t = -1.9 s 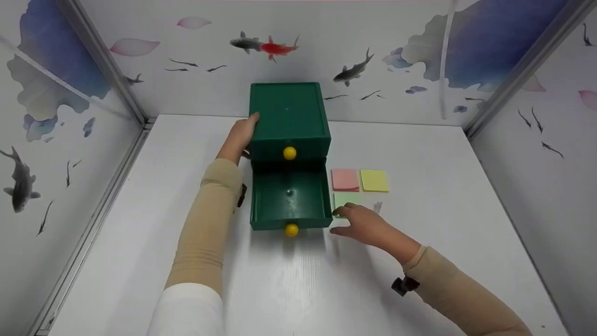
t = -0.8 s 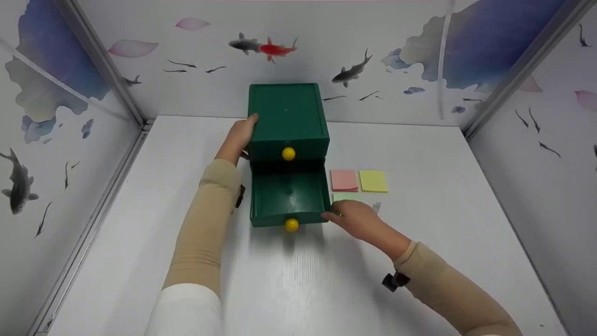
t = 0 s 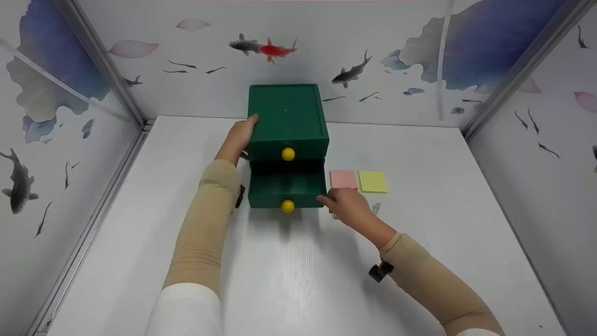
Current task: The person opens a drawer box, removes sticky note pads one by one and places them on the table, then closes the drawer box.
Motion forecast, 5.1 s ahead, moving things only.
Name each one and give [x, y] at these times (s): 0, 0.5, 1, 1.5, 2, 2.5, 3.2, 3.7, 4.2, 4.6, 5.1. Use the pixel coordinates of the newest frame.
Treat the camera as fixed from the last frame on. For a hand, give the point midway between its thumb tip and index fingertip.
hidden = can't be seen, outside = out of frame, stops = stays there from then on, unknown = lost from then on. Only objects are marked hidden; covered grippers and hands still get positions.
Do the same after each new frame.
green drawer with yellow knob: [287, 190] [287, 186] [287, 182] [287, 179] [288, 176] [287, 173] stops
right hand: [325, 203] [325, 196] [324, 188] [324, 184] [322, 181] [320, 176] [320, 172] [320, 173] [306, 184] [297, 191] [290, 191]

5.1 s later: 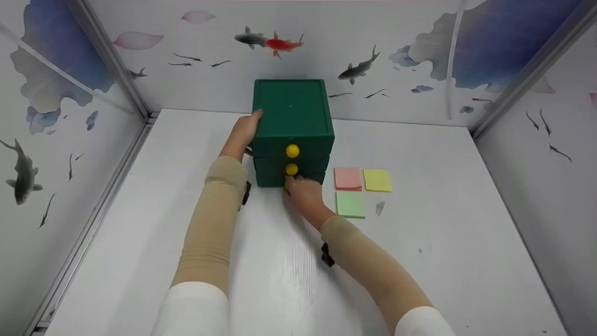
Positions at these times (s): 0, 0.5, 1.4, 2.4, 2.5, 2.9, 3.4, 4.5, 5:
green drawer with yellow knob: [284, 181] [284, 178] [289, 183] [291, 190] [291, 190] [291, 192] [291, 195] [288, 206] [290, 208]
right hand: [293, 188] [290, 190] [294, 194] [291, 204] [291, 204] [290, 208] [290, 213] [285, 238] [289, 242]

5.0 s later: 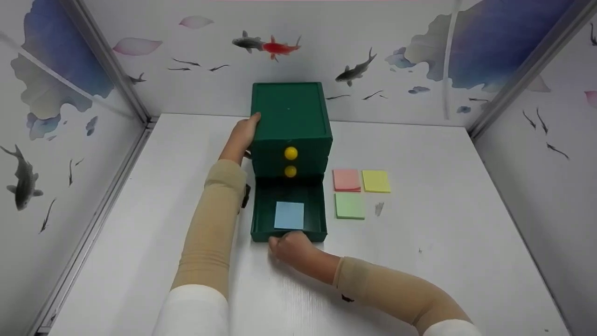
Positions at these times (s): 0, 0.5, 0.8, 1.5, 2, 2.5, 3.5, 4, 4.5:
right hand: [289, 244] [291, 248] [294, 251] [296, 254] [290, 235] [288, 214] [291, 205] [288, 212] [286, 213]

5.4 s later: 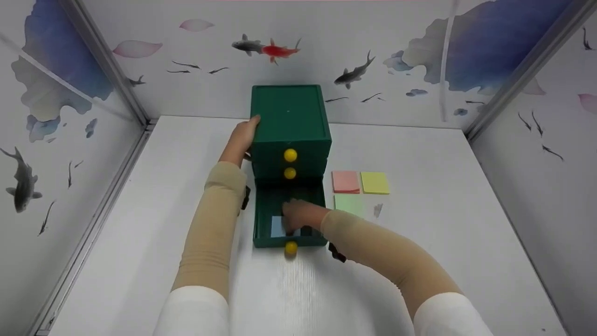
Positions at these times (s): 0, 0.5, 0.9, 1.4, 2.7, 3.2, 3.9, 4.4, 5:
blue sticky note pad: [284, 227] [284, 227] [285, 226] [287, 228] [331, 211] [345, 208] [363, 214] [374, 210] [381, 209]
right hand: [291, 224] [291, 225] [295, 227] [298, 227] [339, 209] [351, 207] [370, 212] [381, 208] [387, 204]

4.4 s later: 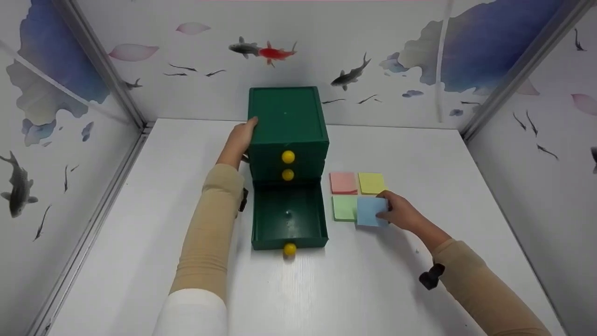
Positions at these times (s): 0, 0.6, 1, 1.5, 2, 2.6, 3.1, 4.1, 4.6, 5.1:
right hand: [379, 208] [385, 205] [384, 203] [383, 203] [384, 203] [385, 202] [371, 211] [347, 229] [338, 237] [330, 243]

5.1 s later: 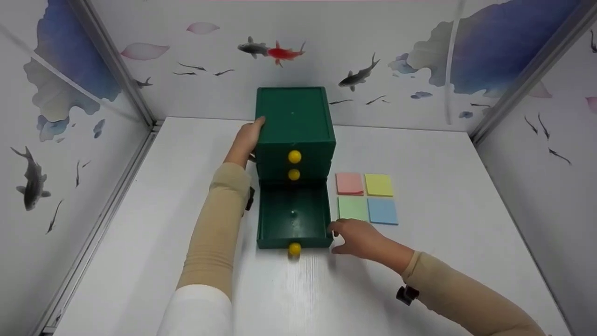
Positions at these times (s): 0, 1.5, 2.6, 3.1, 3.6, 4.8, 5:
green drawer with yellow knob: [295, 217] [294, 214] [293, 207] [292, 204] [293, 202] [293, 196] [293, 195]
right hand: [335, 244] [333, 237] [329, 224] [327, 217] [328, 214] [326, 198] [327, 194]

